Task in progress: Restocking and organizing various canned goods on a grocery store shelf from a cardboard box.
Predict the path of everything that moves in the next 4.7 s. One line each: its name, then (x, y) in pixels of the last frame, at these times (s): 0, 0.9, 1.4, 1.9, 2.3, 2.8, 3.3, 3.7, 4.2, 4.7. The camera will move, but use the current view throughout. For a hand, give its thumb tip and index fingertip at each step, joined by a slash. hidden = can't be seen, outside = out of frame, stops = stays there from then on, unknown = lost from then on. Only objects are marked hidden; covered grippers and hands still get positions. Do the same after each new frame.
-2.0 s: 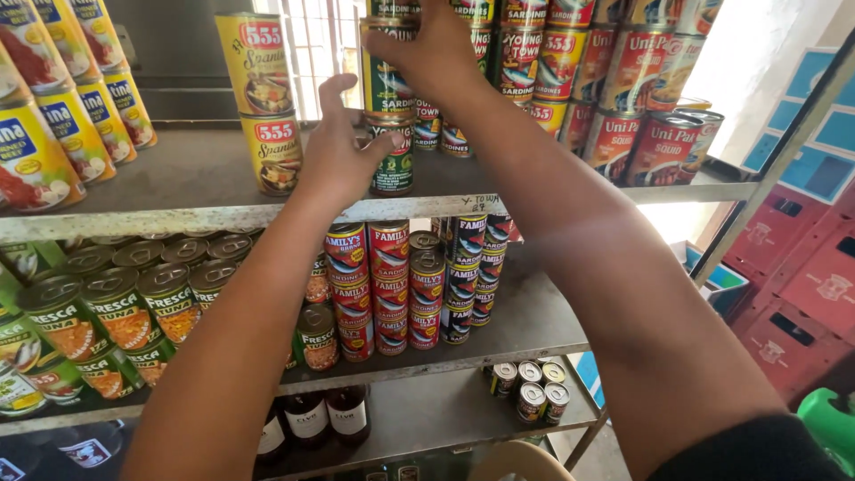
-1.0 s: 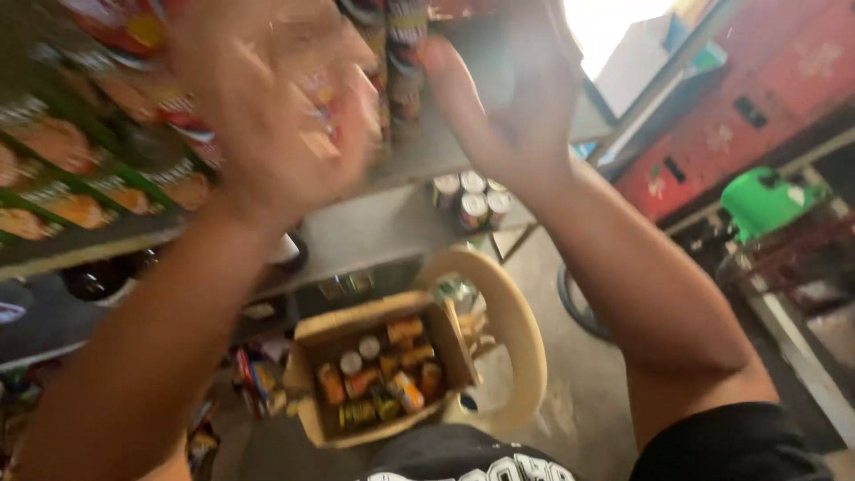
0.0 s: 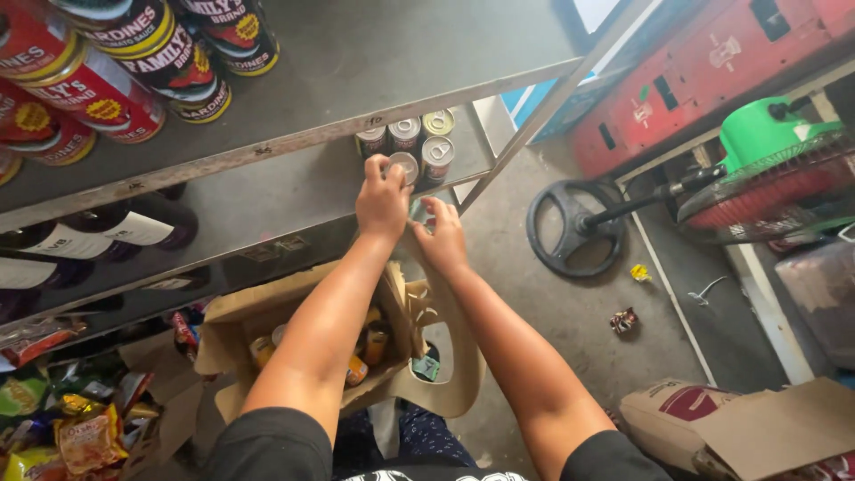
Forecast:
green Young's Town sardine can: (402, 170) (317, 212) hidden hidden hidden hidden hidden hidden hidden hidden
left hand: (411, 190)/(404, 176) (294, 283)/(258, 266) unknown
right hand: (415, 223)/(424, 199) (298, 257)/(302, 199) unknown

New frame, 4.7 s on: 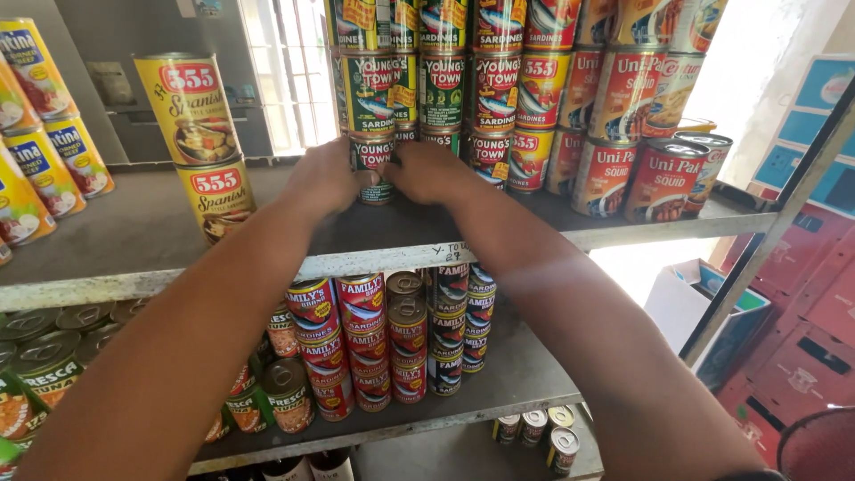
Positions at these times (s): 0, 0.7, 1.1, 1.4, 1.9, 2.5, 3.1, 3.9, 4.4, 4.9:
green Young's Town sardine can: (371, 92) hidden hidden hidden hidden hidden hidden (349, 56) stops
green Young's Town sardine can: (361, 23) hidden hidden hidden hidden hidden hidden outside stops
green Young's Town sardine can: (505, 428) (505, 428) (505, 428) (505, 428) (505, 428) (521, 426) (494, 446) (303, 160) (313, 177) hidden
green Young's Town sardine can: (562, 449) (562, 449) (562, 449) (562, 449) (562, 449) (546, 444) (538, 453) (373, 149) (374, 175) hidden
left hand: (378, 179)/(357, 155) (378, 202)/(344, 187) (468, 281)/(460, 271) (559, 420)/(558, 412) (539, 446)/(528, 403) (526, 438)/(524, 434) (508, 468)/(495, 440) (315, 144)/(289, 113) (326, 164)/(299, 139) (382, 251)/(382, 216)
right hand: (382, 168)/(397, 162) (410, 184)/(423, 179) (514, 281)/(511, 273) (568, 406)/(564, 400) (560, 449)/(574, 413) (547, 453)/(555, 436) outside/(550, 450) (348, 142)/(368, 95) (353, 168)/(377, 129) (441, 299)/(449, 255)

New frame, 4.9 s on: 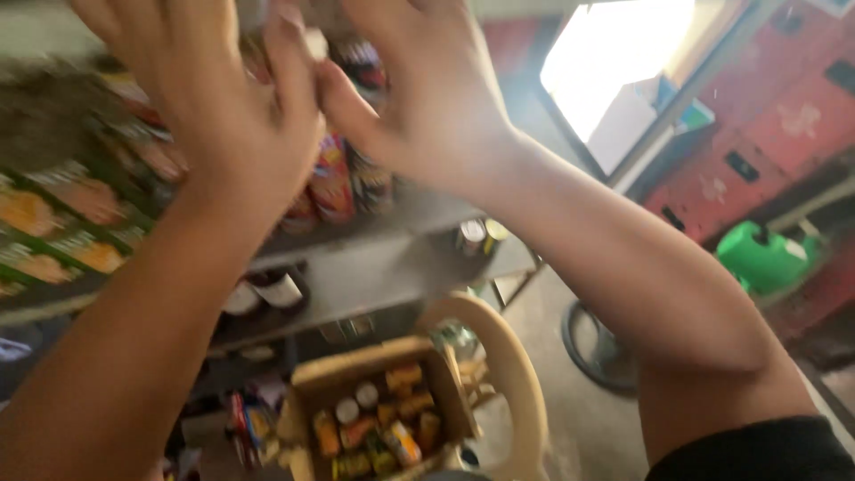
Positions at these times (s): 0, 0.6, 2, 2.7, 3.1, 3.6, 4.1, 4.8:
green Young's Town sardine can: (469, 238) (469, 238) (453, 237) outside outside outside stops
left hand: (265, 38)/outside (492, 265)/(493, 243) (467, 272)/(443, 233) outside outside outside unknown
right hand: (353, 110)/(358, 44) (496, 279)/(498, 260) (452, 285)/(453, 209) outside outside outside outside outside

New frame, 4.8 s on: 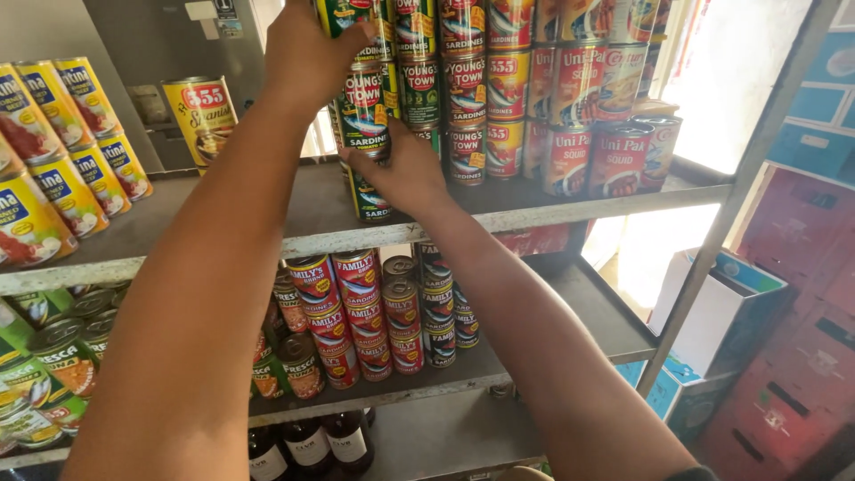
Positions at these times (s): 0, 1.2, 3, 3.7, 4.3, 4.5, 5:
green Young's Town sardine can: (350, 27) (380, 33) hidden hidden hidden hidden hidden
green Young's Town sardine can: (371, 188) (393, 179) hidden hidden hidden hidden hidden
green Young's Town sardine can: (362, 110) (385, 106) hidden hidden hidden hidden hidden
left hand: (371, 29)/(336, 3) (387, 145)/(365, 123) (432, 231)/(435, 229) (541, 410)/(542, 398) (526, 384)/(503, 354) (529, 384)/(504, 356) (525, 389)/(506, 362)
right hand: (345, 153)/(378, 133) (380, 169)/(405, 153) (452, 261)/(461, 255) (552, 415)/(558, 414) (533, 394)/(551, 363) (528, 389)/(544, 362) (532, 387)/(533, 370)

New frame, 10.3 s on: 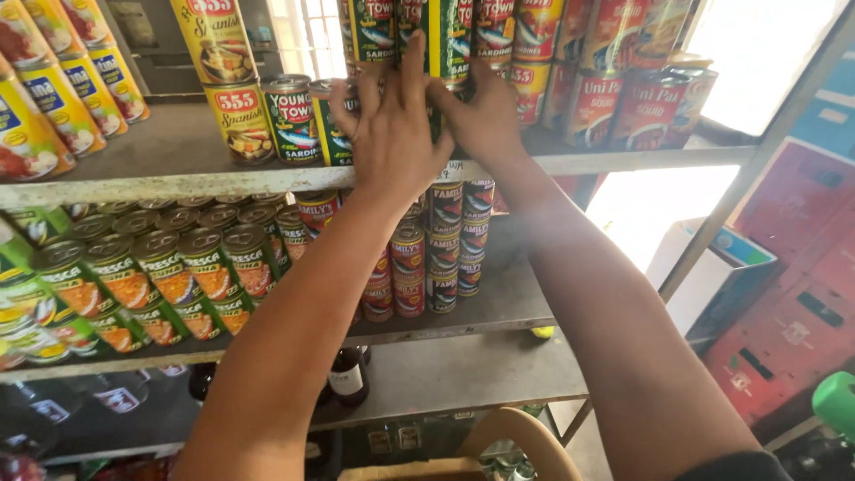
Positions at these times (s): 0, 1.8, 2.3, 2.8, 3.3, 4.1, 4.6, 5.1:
green Young's Town sardine can with gold lid: (449, 40) (449, 40) (445, 25) (455, 28) (461, 29) (456, 67) hidden hidden
green Young's Town sardine can: (448, 120) (443, 115) (440, 118) (447, 118) (455, 111) (454, 110) (440, 112) (397, 114)
green Young's Town sardine can: (335, 124) hidden outside outside hidden hidden hidden hidden
right hand: (430, 88)/(455, 72) (428, 79)/(464, 66) (425, 95)/(463, 66) (444, 123)/(477, 74) (442, 115)/(493, 73) (448, 120)/(478, 119) (451, 113)/(471, 119) (411, 108)/(428, 117)

